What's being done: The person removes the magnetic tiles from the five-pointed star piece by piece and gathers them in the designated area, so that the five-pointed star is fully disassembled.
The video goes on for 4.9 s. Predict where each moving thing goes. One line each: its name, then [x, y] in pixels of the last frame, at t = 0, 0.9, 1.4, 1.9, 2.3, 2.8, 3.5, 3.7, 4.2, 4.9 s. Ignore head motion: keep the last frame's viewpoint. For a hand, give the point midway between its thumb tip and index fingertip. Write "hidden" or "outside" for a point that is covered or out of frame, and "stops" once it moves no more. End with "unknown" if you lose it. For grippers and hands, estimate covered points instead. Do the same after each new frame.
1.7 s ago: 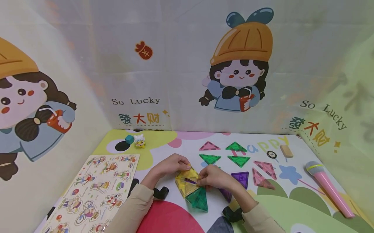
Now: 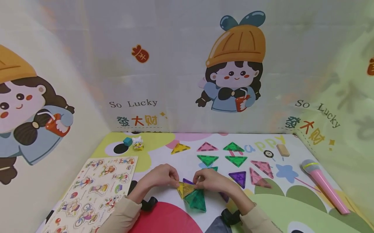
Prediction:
yellow triangular magnetic tile: [185, 189] [184, 190] [183, 189] [185, 187] [183, 173] [182, 157] stops
left hand: [177, 187] [177, 188] [177, 186] [177, 184] [175, 171] [175, 156] [180, 175] [185, 183] [185, 190] [183, 194]

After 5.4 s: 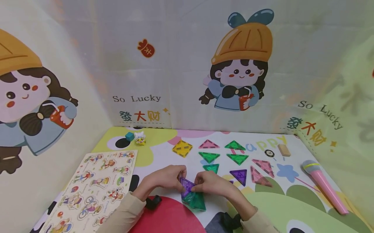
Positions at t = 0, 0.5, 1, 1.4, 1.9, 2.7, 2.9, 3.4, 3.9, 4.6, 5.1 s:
purple triangular magnetic tile: [186, 186] [186, 189] [186, 176] [189, 175] [191, 180] [193, 177] stops
green triangular magnetic tile: [189, 198] [191, 205] [192, 208] [196, 212] [197, 214] [199, 197] [197, 198] [195, 200] [176, 169] [164, 161] [168, 155]
green triangular magnetic tile: [198, 203] [202, 208] [204, 211] [208, 214] [209, 216] [209, 196] [207, 199] [203, 206] [203, 209] [203, 210] [201, 199]
pink triangular magnetic tile: hidden hidden hidden hidden hidden hidden hidden hidden [198, 201] [198, 202] [197, 192]
left hand: [183, 187] [182, 184] [181, 174] [187, 172] [188, 179] [194, 191] [193, 194] [192, 197] [174, 169] [160, 158] [191, 186]
right hand: [193, 191] [193, 196] [195, 199] [198, 200] [198, 202] [201, 183] [201, 185] [200, 194] [201, 194] [199, 194] [201, 185]

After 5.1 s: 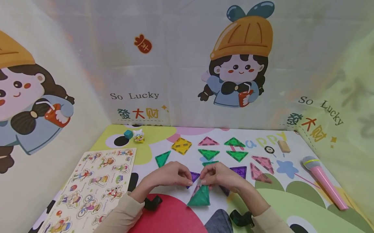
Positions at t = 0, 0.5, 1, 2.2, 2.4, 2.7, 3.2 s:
green triangular magnetic tile: [200, 197] [201, 192] [197, 183] [174, 163] [174, 163] [175, 166] [176, 165]
pink triangular magnetic tile: [196, 190] [199, 183] [202, 190] [199, 182] [199, 182] [198, 181] [198, 185]
left hand: [191, 184] [197, 193] [195, 185] [171, 166] [172, 164] [172, 164] [176, 170]

